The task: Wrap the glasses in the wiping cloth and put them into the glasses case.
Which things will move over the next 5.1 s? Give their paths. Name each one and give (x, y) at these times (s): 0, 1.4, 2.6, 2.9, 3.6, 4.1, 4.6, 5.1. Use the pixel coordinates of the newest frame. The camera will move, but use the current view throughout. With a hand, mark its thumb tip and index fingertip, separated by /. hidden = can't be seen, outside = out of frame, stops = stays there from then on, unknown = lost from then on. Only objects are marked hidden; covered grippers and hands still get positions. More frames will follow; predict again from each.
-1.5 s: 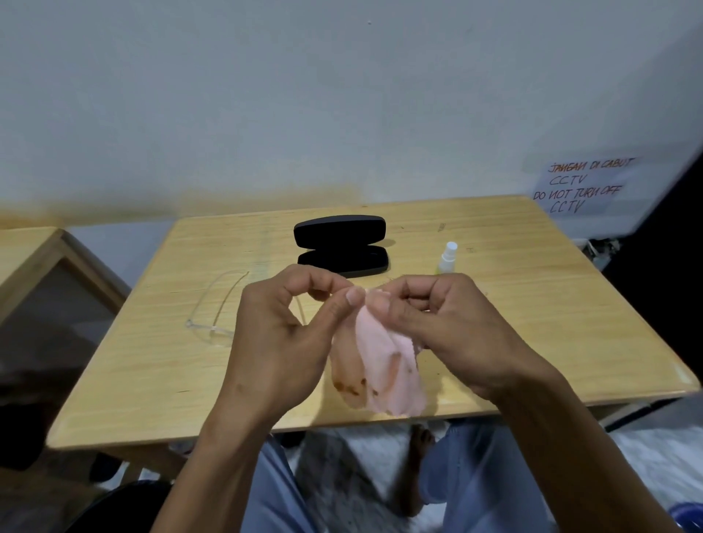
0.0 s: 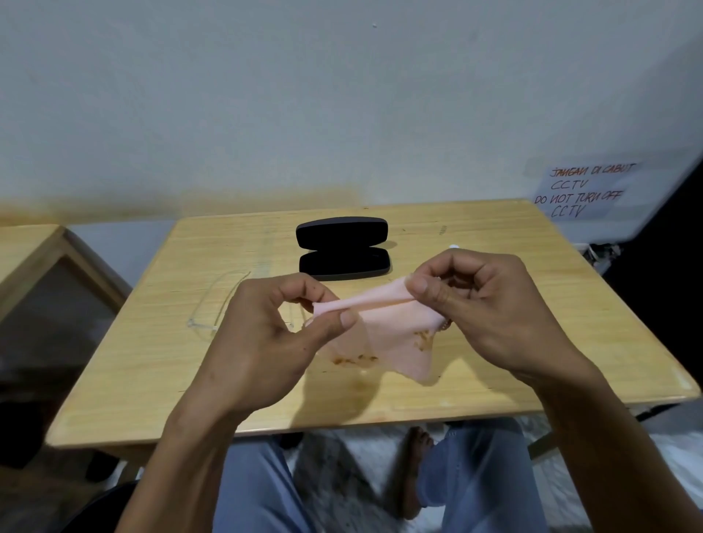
pink wiping cloth: (379, 327) (381, 278) (377, 344) stops
clear-framed glasses: (214, 319) (214, 319) (214, 319) (214, 319) (207, 332) (364, 346) (381, 338) (378, 339)
left hand: (353, 312)/(339, 318) (323, 238)/(318, 254) (334, 390)/(330, 397) (252, 321)/(242, 321) (192, 306)/(194, 316) (327, 333)/(324, 336) (333, 331)/(333, 336) (335, 333)/(332, 338)
right hand: (415, 281)/(411, 290) (445, 229)/(449, 238) (438, 375)/(441, 376) (380, 326)/(381, 329) (282, 298)/(286, 313) (421, 326)/(421, 325) (423, 330)/(423, 328) (424, 334)/(424, 330)

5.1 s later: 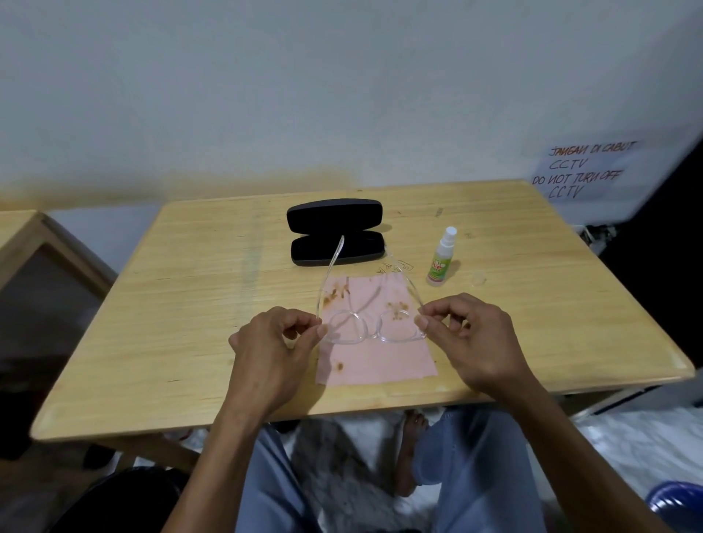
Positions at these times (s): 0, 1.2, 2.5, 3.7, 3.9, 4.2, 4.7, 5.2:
pink wiping cloth: (373, 329) (372, 330) (373, 344) (370, 326) stops
left hand: (329, 319)/(325, 325) (329, 271)/(328, 273) (311, 323)/(321, 329) (317, 314)/(318, 322) (303, 308)/(312, 322) (304, 312)/(314, 329) (308, 312)/(305, 301) (318, 310)/(322, 318)
right hand: (420, 319)/(421, 315) (400, 273)/(400, 263) (423, 316)/(418, 320) (412, 314)/(418, 316) (408, 312)/(411, 318) (418, 305)/(411, 317) (421, 313)/(423, 302) (407, 329)/(406, 324)

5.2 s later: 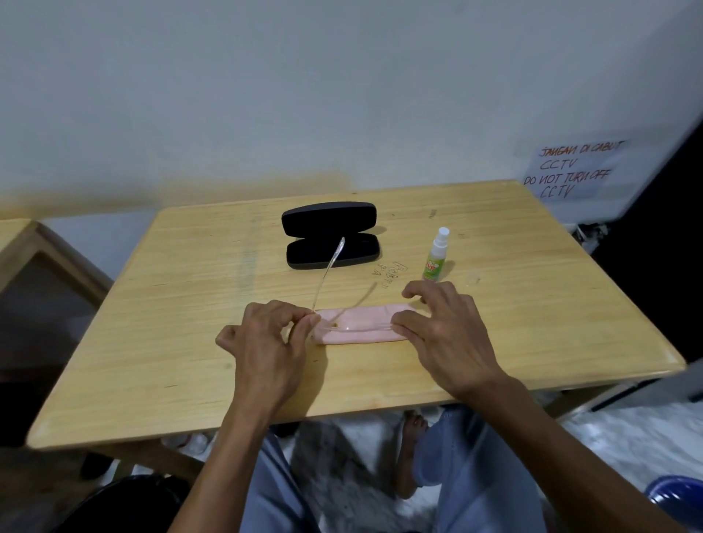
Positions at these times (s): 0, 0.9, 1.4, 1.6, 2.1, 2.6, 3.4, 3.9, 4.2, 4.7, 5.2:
pink wiping cloth: (361, 324) (368, 323) (368, 324) (367, 325) (343, 305) (324, 244) (331, 247) (330, 253) (327, 252) (327, 252) hidden
clear-framed glasses: (361, 325) (367, 324) (367, 325) (367, 327) (343, 307) (324, 245) (331, 249) (329, 254) (326, 252) (326, 252) hidden
left hand: (314, 312)/(318, 320) (333, 327)/(334, 305) (333, 329)/(335, 312) (333, 329)/(333, 321) (306, 310)/(308, 304) (296, 243)/(294, 240) (302, 245)/(302, 245) (301, 251)/(300, 245) (281, 206)/(268, 208) (300, 217)/(297, 229) (298, 247)/(294, 231)
right hand: (403, 329)/(402, 324) (406, 327)/(403, 298) (407, 331)/(402, 305) (408, 333)/(408, 322) (387, 307)/(388, 303) (364, 237)/(367, 244) (368, 244)/(371, 253) (367, 250)/(368, 245) (360, 208)/(384, 195) (360, 209)/(361, 220) (365, 239)/(370, 227)

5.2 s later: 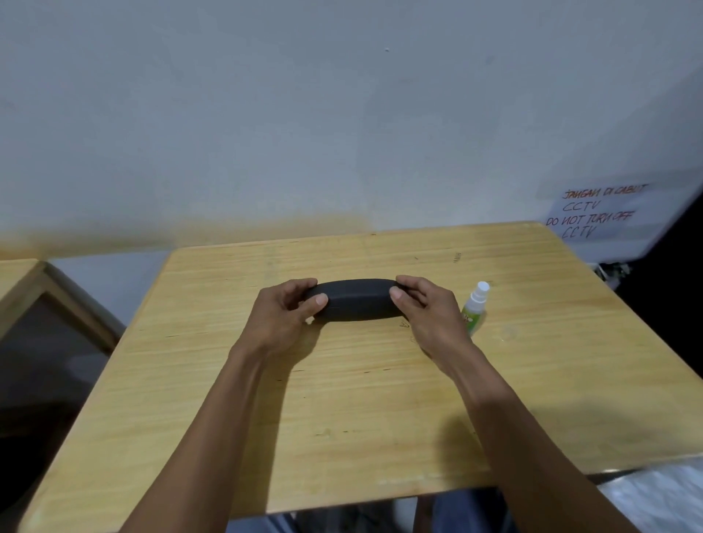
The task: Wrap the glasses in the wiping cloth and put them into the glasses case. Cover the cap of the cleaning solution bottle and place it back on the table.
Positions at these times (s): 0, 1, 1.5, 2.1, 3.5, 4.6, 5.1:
black glasses case: (356, 299) (341, 265) (330, 235) stops
small spray bottle with green label: (473, 309) (473, 309) (473, 309) (473, 309) (473, 308) (445, 347) (443, 321)
small clear bottle cap: (509, 332) (509, 332) (509, 332) (509, 332) (509, 332) (465, 314) (480, 298)
left hand: (323, 299)/(317, 280) (317, 280)/(299, 255) (311, 244)/(295, 224) (312, 246)/(297, 225) (492, 322)/(474, 298) (453, 363)/(446, 337) (442, 335)/(446, 311)
right hand: (393, 291)/(396, 275) (365, 274)/(381, 246) (348, 240)/(364, 221) (349, 242)/(363, 221) (506, 336)/(505, 319) (470, 325)/(467, 303) (490, 302)/(489, 291)

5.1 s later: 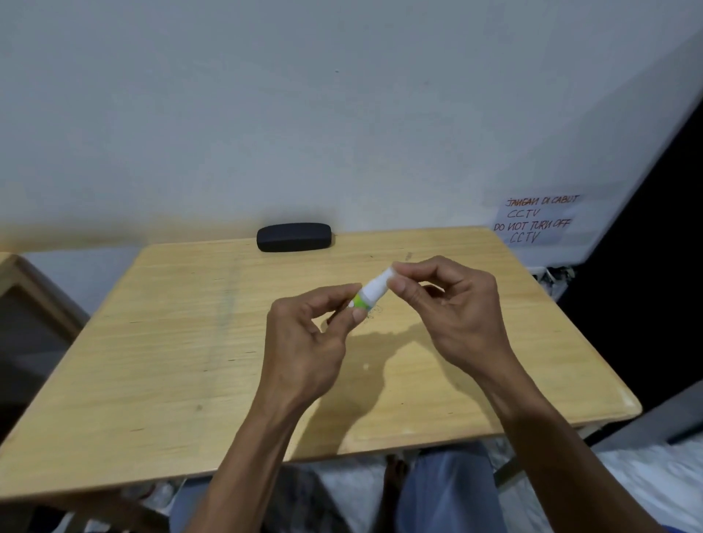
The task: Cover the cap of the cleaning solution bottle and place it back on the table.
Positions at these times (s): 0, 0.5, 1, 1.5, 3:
small spray bottle with green label: (366, 298) (372, 288) (376, 291) (376, 240) (366, 229)
small clear bottle cap: (388, 275) (388, 259) (386, 257) (379, 214) (367, 205)
left hand: (361, 308)/(364, 287) (374, 299)/(368, 281) (365, 313)/(351, 291) (316, 287)/(302, 272) (317, 288)/(302, 274)
right hand: (395, 278)/(395, 269) (388, 274)/(391, 247) (380, 272)/(387, 246) (374, 219)/(378, 206) (368, 215)/(369, 198)

